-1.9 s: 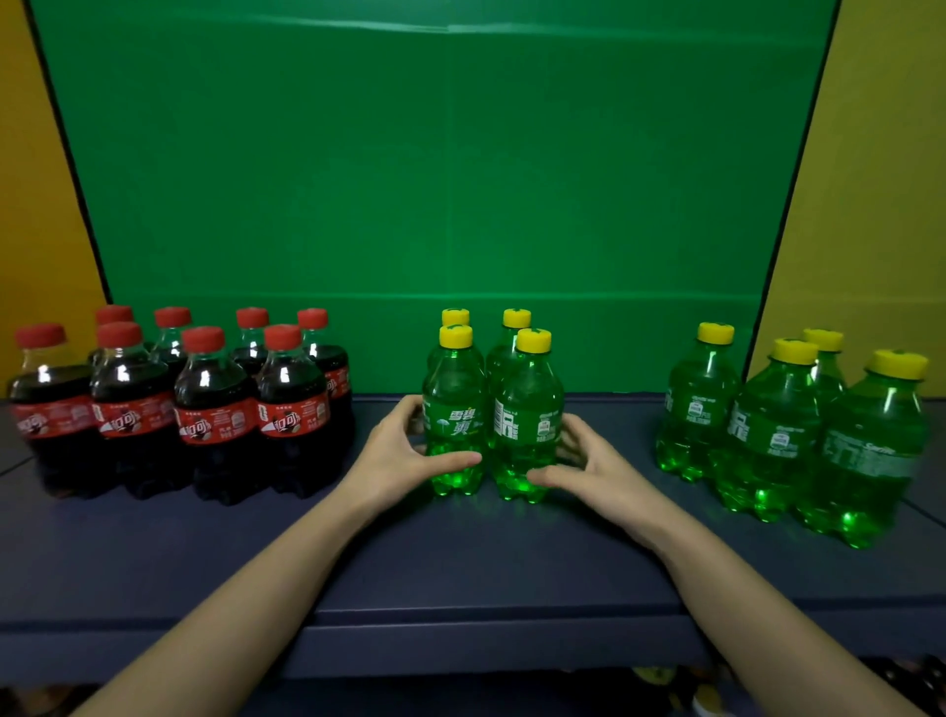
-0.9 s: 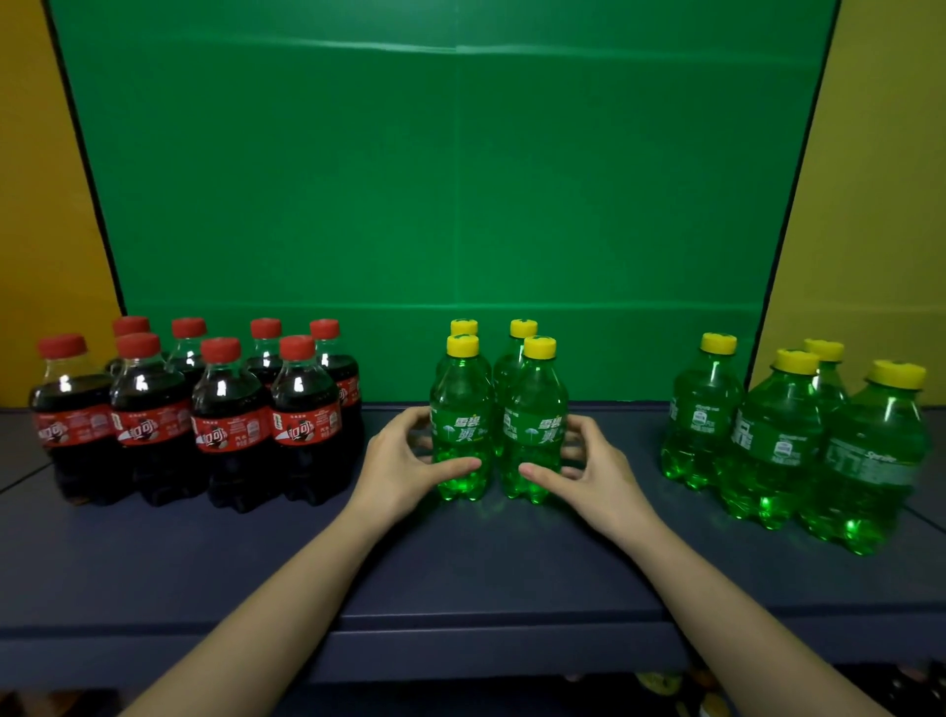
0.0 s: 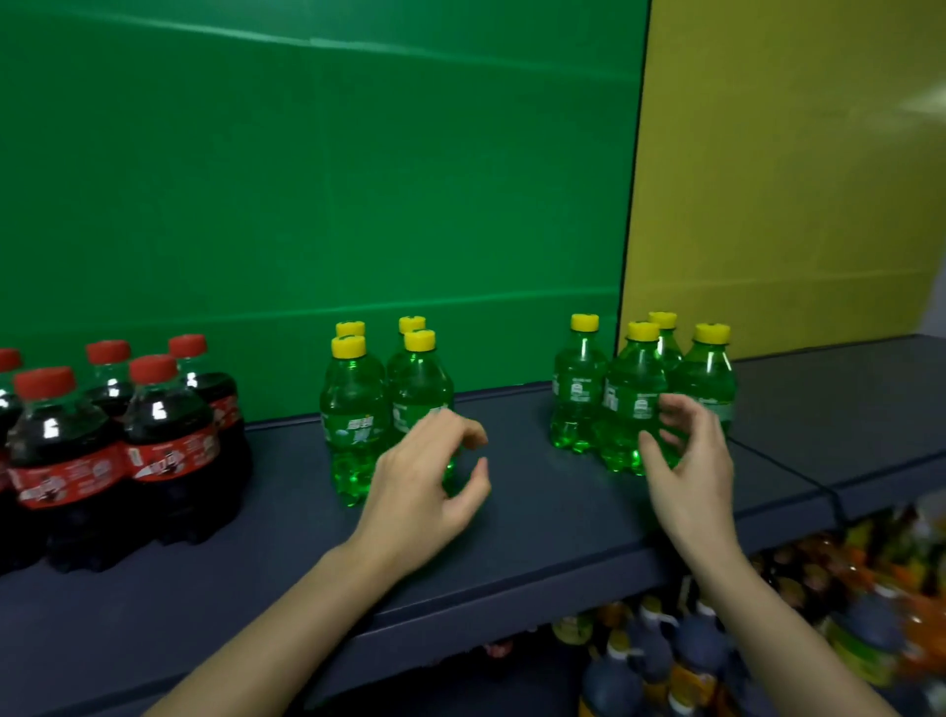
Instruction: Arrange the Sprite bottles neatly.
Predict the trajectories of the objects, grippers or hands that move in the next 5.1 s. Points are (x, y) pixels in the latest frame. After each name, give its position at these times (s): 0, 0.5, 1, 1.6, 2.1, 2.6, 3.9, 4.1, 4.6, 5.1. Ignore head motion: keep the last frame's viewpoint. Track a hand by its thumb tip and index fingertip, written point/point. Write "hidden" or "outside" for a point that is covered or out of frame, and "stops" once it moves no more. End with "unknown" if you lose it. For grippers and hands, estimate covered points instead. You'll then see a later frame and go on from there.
green Sprite bottle: (579, 387) (585, 384) (558, 384) (546, 379) (556, 373) (564, 367) (636, 339) stops
green Sprite bottle: (633, 401) (647, 398) (638, 397) (587, 373) (587, 368) (591, 367) (616, 343) stops
green Sprite bottle: (665, 350) (665, 350) (665, 350) (665, 350) (665, 350) (665, 350) (665, 350) (665, 350) (664, 378) (616, 396)
green Sprite bottle: (705, 387) (705, 387) (705, 387) (705, 387) (705, 387) (705, 387) (705, 387) (705, 387) (703, 404) (683, 405)
left hand: (484, 457)/(480, 444) (594, 415)/(562, 372) (577, 409)/(517, 379) (542, 400)/(489, 372) (541, 412)/(505, 377) (543, 406)/(500, 374) (526, 397)/(465, 354) (579, 395)/(553, 343) (670, 418)/(635, 371) (648, 421)/(581, 387)
right hand: (644, 431)/(656, 396) (635, 445)/(661, 386) (602, 438)/(619, 376) (552, 408)/(571, 365) (551, 407)/(570, 363) (548, 411)/(569, 366) (547, 412)/(568, 358) (645, 434)/(642, 390) (710, 453)/(703, 395) (673, 448)/(682, 404)

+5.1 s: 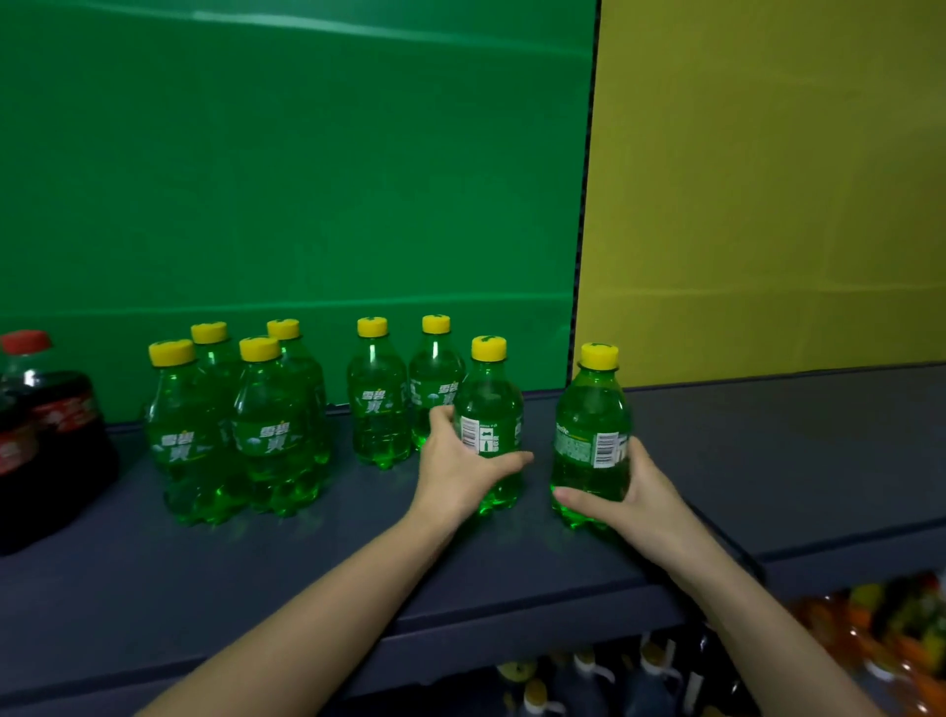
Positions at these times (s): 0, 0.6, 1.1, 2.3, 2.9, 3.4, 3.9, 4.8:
green Sprite bottle: (488, 426) (383, 434) (375, 434) (377, 436) (373, 423) stops
green Sprite bottle: (593, 438) (458, 426) (448, 424) (453, 425) (445, 416) (444, 416) (444, 415) (434, 414)
left hand: (533, 456)/(471, 409) (407, 481)/(375, 431) (409, 473)/(368, 423) (397, 476)/(356, 413) (404, 454)/(336, 400) (343, 460)/(314, 431) (229, 495)/(207, 409) (230, 490)/(198, 434)
right hand: (551, 493)/(581, 438) (432, 483)/(459, 429) (422, 477)/(446, 418) (428, 478)/(464, 414) (420, 463)/(465, 408) (427, 459)/(471, 398) (400, 460)/(456, 374) (413, 477)/(451, 416)

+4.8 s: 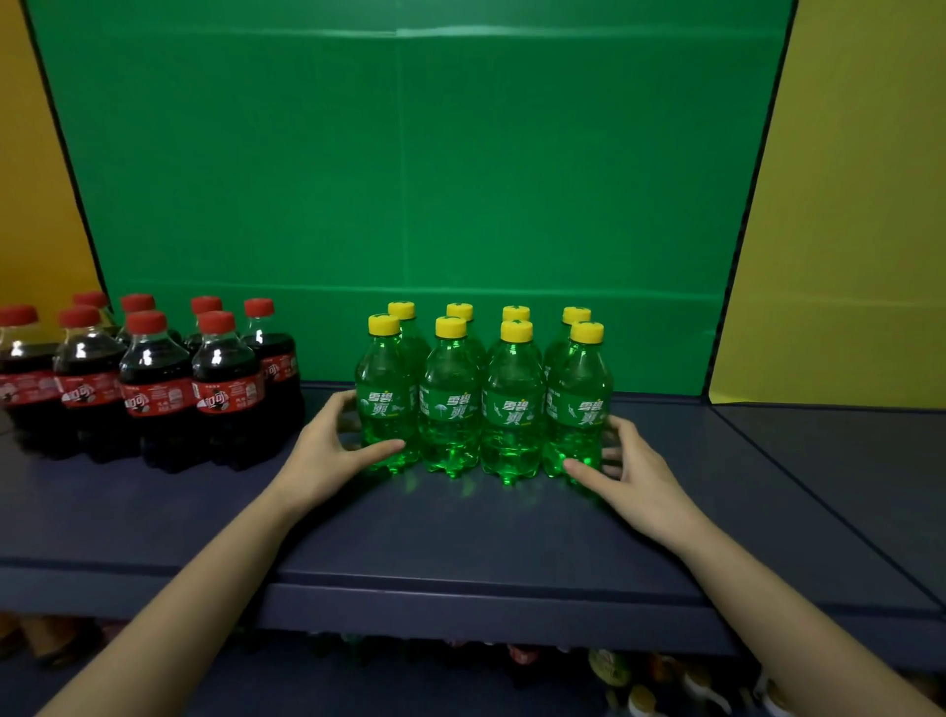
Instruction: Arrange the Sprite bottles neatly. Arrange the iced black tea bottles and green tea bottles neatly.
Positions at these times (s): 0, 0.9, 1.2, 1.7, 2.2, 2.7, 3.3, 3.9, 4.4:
bunch of red-capped cola bottles: (157, 383) (157, 383) (157, 383) (175, 387) (188, 387) (188, 386) (187, 386) (398, 385) (398, 385)
left hand: (402, 445)/(378, 395) (190, 449)/(185, 451) (35, 445)/(24, 440) outside/(55, 351) (10, 420)/(98, 368) (41, 437)/(64, 371) (23, 437)/(38, 393) outside outside
right hand: (560, 460)/(595, 407) (415, 467)/(404, 456) (258, 455)/(250, 434) (150, 417)/(271, 346) (182, 423)/(272, 342) (179, 426)/(259, 362) (197, 415)/(248, 371) outside outside

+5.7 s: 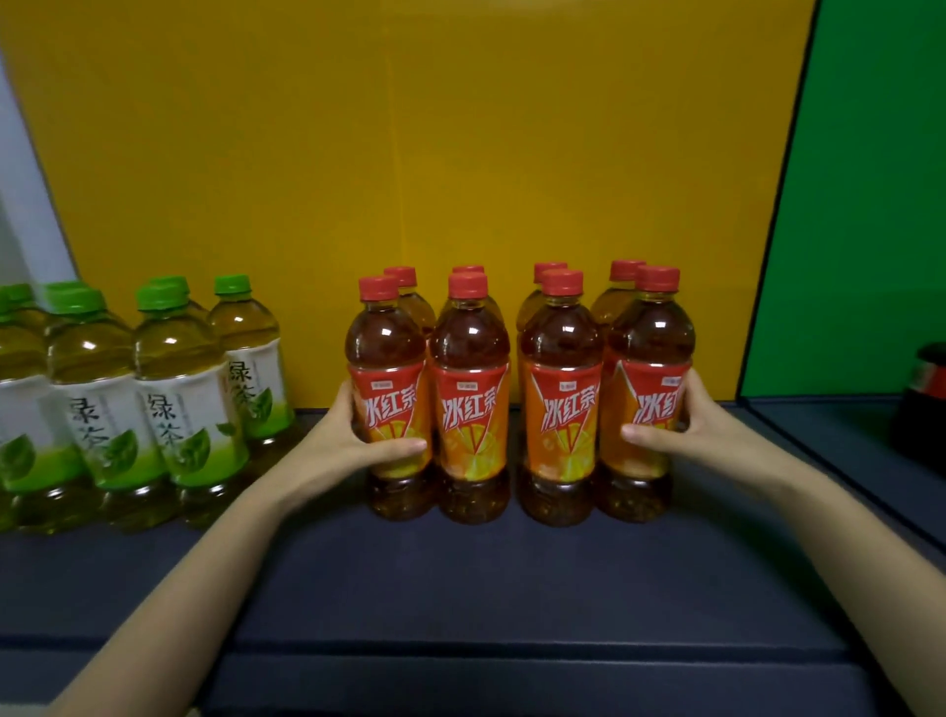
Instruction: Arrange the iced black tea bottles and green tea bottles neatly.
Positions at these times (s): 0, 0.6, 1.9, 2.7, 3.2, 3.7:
bunch of iced black tea bottles: (517, 396) (525, 396) (578, 380) stops
bunch of green tea bottles: (136, 407) (136, 407) (136, 407) (97, 407) (109, 409) (110, 408)
left hand: (429, 456)/(393, 369) (439, 465)/(436, 393) (60, 490)/(66, 489) outside outside/(37, 414) outside/(40, 414)
right hand: (606, 436)/(635, 347) (601, 447)/(622, 357) (436, 494)/(430, 464) (113, 475)/(241, 390) (69, 495)/(206, 372) (60, 489)/(221, 376)

